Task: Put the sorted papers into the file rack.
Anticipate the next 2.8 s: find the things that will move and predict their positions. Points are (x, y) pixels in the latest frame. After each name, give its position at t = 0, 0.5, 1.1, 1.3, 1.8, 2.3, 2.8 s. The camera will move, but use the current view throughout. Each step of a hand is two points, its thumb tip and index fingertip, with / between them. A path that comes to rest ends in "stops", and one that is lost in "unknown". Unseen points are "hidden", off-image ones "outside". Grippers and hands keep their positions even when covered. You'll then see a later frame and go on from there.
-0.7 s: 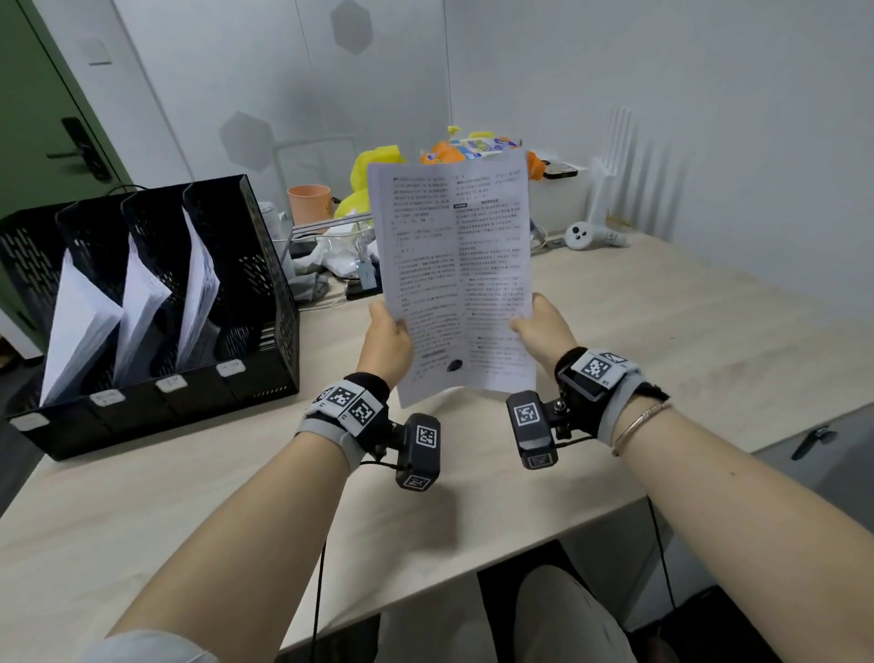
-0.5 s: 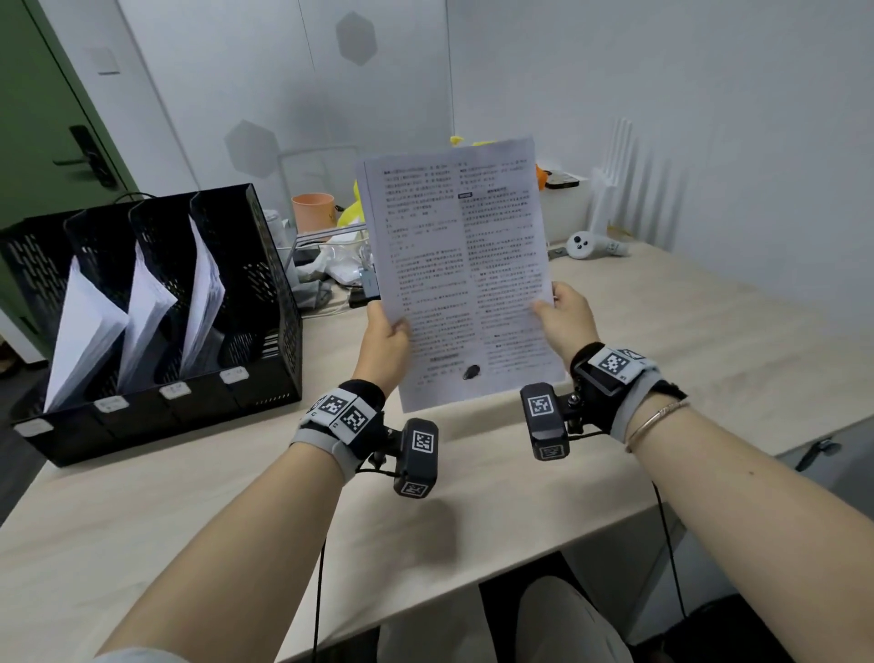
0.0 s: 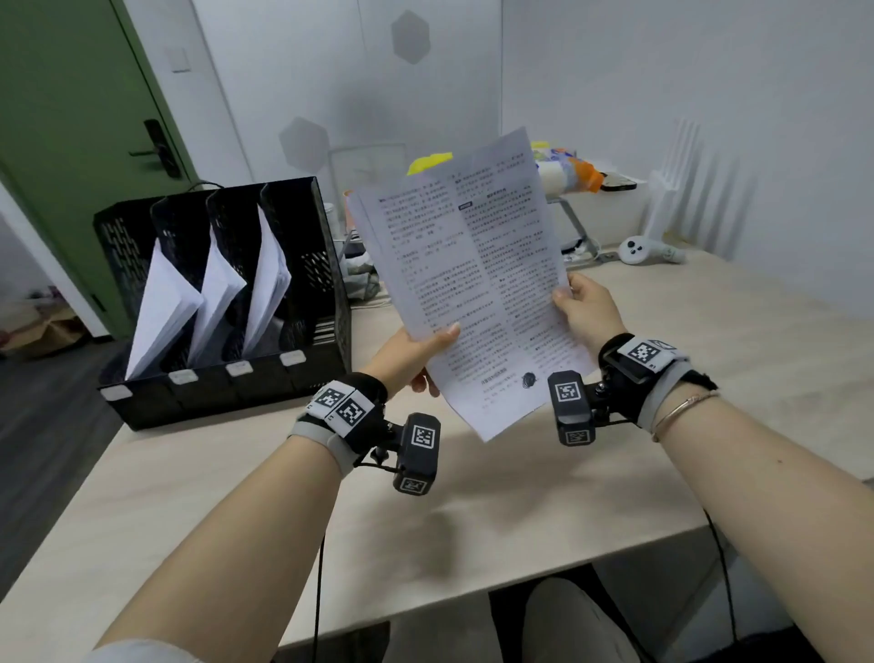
stack of printed white papers: (471, 280) (370, 275) (271, 232) (273, 224) (311, 217) (330, 238) (321, 271)
left hand: (458, 328)/(460, 344) (351, 311)/(356, 345) (247, 263)/(263, 302) (251, 250)/(264, 286) (293, 266)/(291, 281) (308, 301)/(307, 308) (319, 313)/(311, 297)
right hand: (555, 289)/(540, 287) (400, 325)/(434, 280) (300, 302)/(314, 287) (290, 293)/(308, 279) (313, 307)/(305, 279) (338, 245)/(340, 274) (320, 277)/(334, 291)

